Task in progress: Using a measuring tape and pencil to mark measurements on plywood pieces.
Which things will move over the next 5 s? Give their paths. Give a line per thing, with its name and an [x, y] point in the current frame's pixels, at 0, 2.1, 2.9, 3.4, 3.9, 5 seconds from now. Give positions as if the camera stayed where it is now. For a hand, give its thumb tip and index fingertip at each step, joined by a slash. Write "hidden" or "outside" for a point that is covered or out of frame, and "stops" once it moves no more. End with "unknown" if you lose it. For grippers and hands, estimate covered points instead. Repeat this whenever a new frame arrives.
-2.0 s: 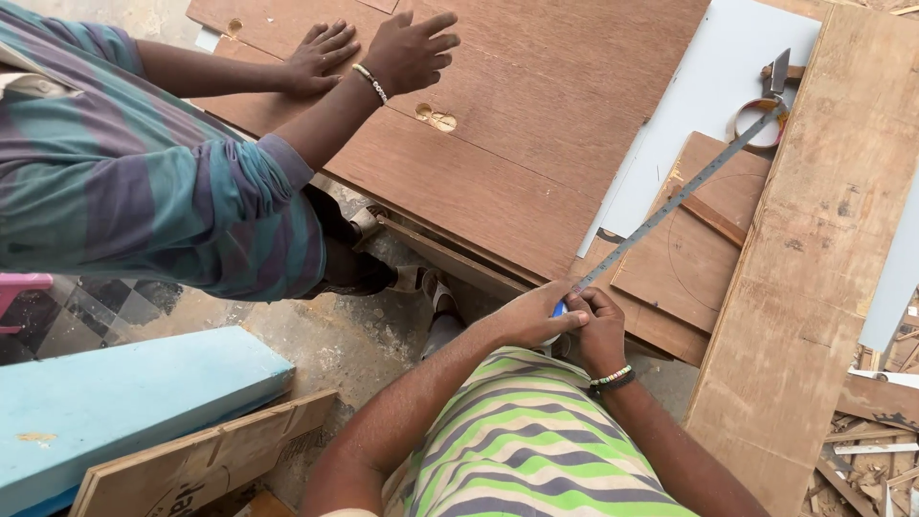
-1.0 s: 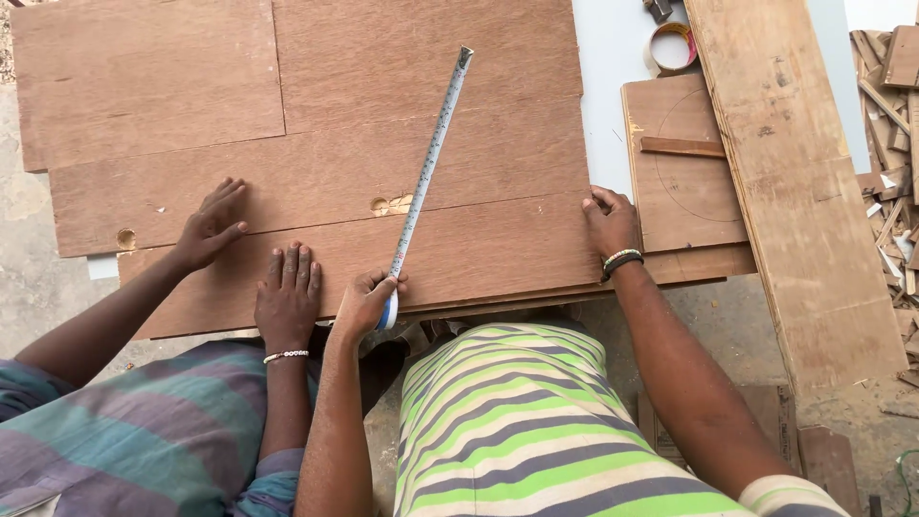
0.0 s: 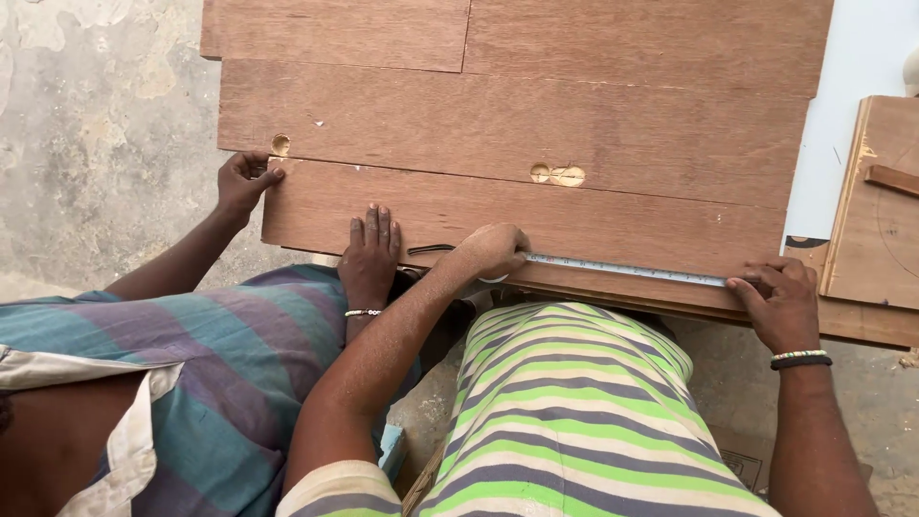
blue tape measure: [498, 267] [322, 237] [323, 235] [324, 237] [325, 234] [328, 203]
light blue pencil: hidden hidden [430, 249] [433, 250] [447, 258] [565, 248]
left hand: [518, 256]/[522, 254] [342, 226]/[340, 221] [338, 228]/[337, 222] [339, 230]/[335, 224] [341, 229]/[336, 223] [344, 200]/[344, 196]

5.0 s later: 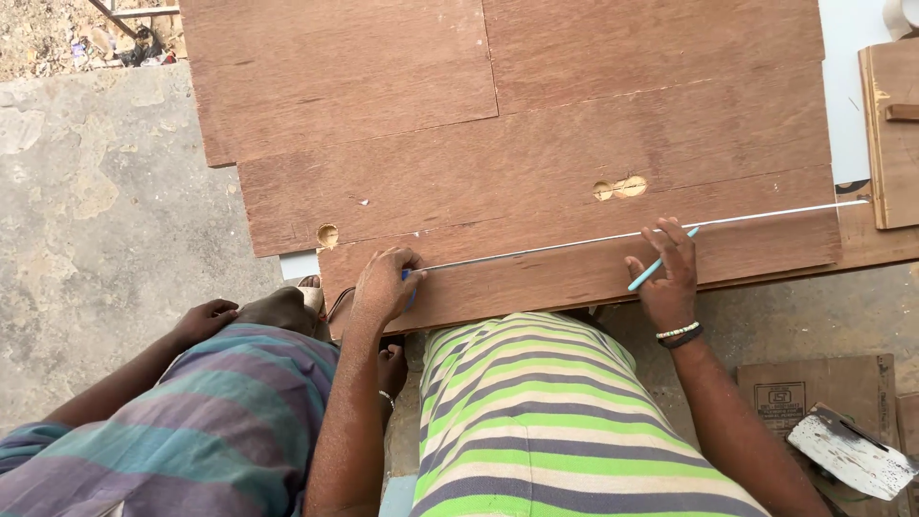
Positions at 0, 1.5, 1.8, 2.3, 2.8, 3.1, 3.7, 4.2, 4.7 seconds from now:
blue tape measure: [408, 284] [525, 246] [511, 249] [218, 146] [201, 84] [194, 13] [167, 24] [158, 23] [198, 116]
light blue pencil: [661, 260] [655, 153] [652, 156] [653, 153] [615, 105] outside outside outside [504, 41]
left hand: [424, 277]/[419, 272] [511, 213]/[519, 220] [488, 215]/[500, 220] [232, 109]/[232, 115] [215, 51]/[209, 56] [221, 8]/[214, 12] [178, 12]/[177, 16] [176, 15]/[177, 28] [193, 64]/[200, 83]
right hand: [621, 266]/[641, 234] [622, 152]/[633, 135] [625, 153]/[634, 137] [627, 152]/[636, 136] [587, 104]/[596, 85] outside outside outside [482, 34]/outside

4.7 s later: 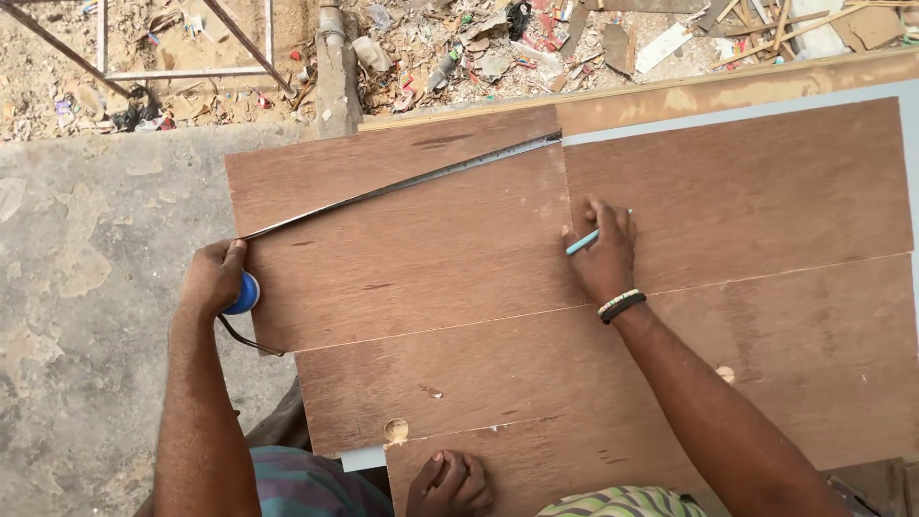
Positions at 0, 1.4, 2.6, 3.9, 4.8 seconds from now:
blue tape measure: [241, 293] outside outside outside outside
light blue pencil: [593, 237] [659, 255] outside outside outside
wide rectangular plywood panel: [406, 230] [444, 375] [844, 426] stops
left hand: [238, 241]/[241, 251] outside [744, 482]/[719, 495] outside/[818, 491] outside
right hand: [567, 226]/[594, 188] [645, 242]/[646, 211] outside outside outside

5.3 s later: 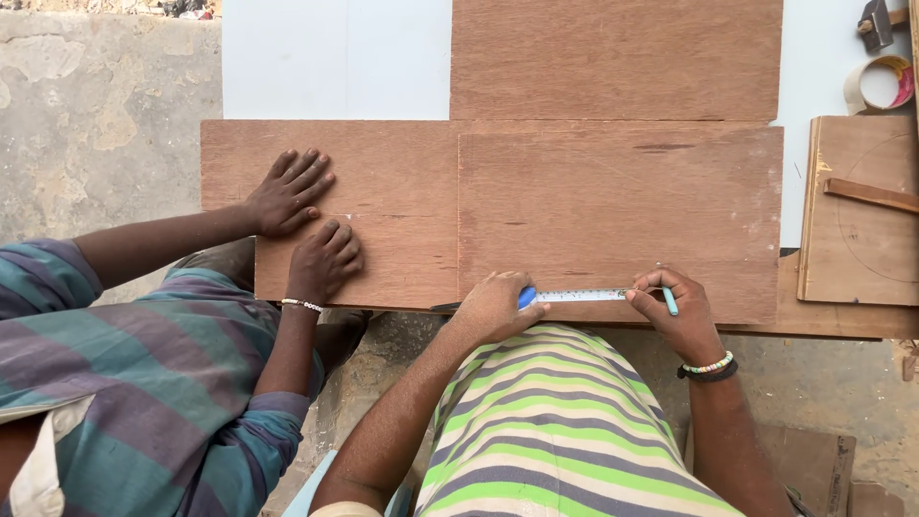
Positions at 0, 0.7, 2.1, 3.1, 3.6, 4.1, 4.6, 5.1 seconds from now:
blue tape measure: [527, 299] [485, 272] [439, 66] [554, 290] [532, 293] [474, 294] [467, 299] [463, 298]
light blue pencil: [669, 299] [727, 301] [804, 103] [608, 312] [698, 321] [799, 340] [760, 325] [758, 327]
wide rectangular plywood panel: [619, 224] [619, 224] [612, 49] [614, 62] stops
left hand: [550, 313]/[530, 298] [505, 271]/[477, 227] [447, 55]/[443, 56] [577, 292]/[577, 263] [547, 302]/[545, 275] [484, 295]/[484, 283] [479, 297]/[475, 287] [478, 294]/[474, 289]
right hand: [628, 296]/[636, 297] [694, 280]/[705, 272] [788, 89]/[807, 89] [576, 317]/[572, 287] [670, 297]/[672, 296] [787, 308]/[794, 304] [758, 298]/[763, 295] [758, 299]/[758, 302]

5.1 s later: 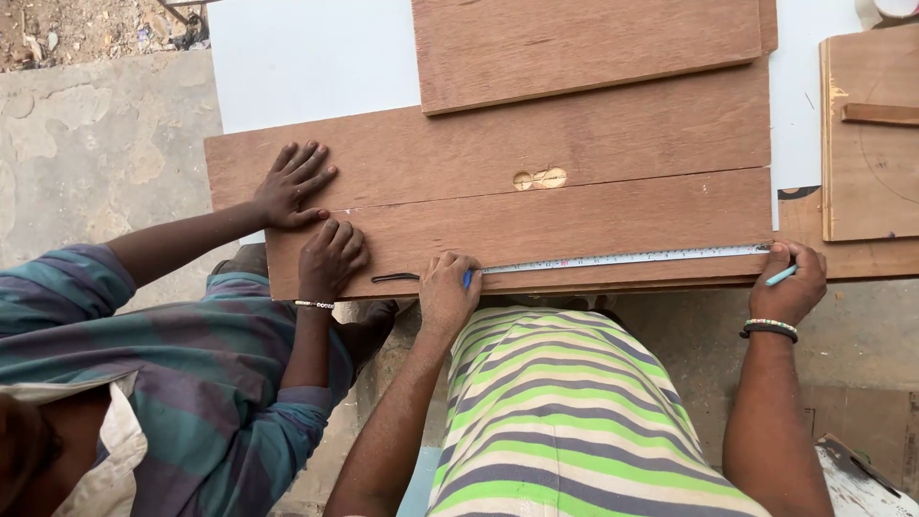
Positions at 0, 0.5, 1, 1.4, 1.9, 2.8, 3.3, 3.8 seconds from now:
blue tape measure: [467, 279] [471, 278] [479, 275] [566, 266] [591, 210] hidden hidden outside
light blue pencil: [781, 276] [785, 274] [773, 274] [770, 280] [795, 365] [759, 424] outside outside
left hand: [479, 273]/[475, 268] [482, 274]/[474, 267] [498, 272]/[490, 262] [587, 275]/[567, 238] [633, 204]/[566, 156] [742, 435]/[741, 417] outside outside
right hand: [778, 246]/[778, 249] [782, 246]/[781, 252] [778, 243]/[780, 248] [777, 250]/[782, 250] [795, 339]/[792, 333] [757, 424]/[751, 410] outside outside

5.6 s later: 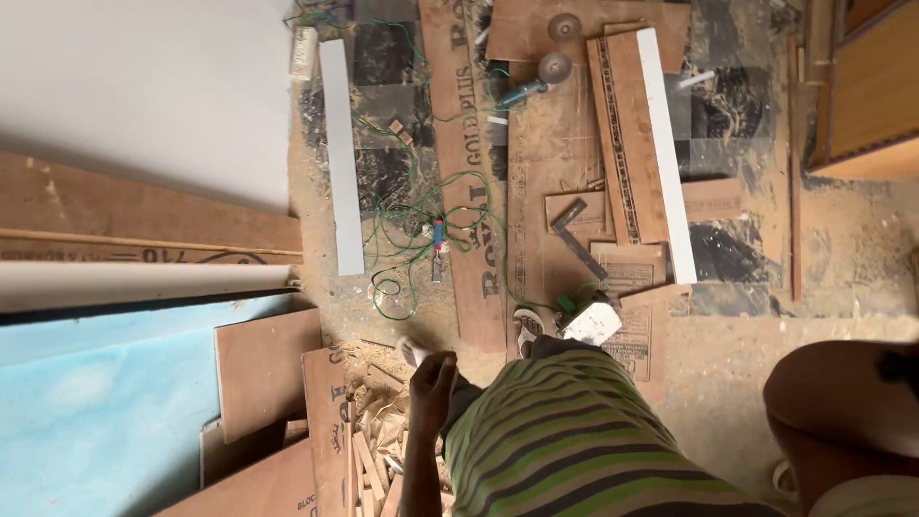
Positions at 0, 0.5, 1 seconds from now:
left hand: [450, 360]/[454, 356] [408, 261]/[411, 261] [438, 165]/[438, 170]

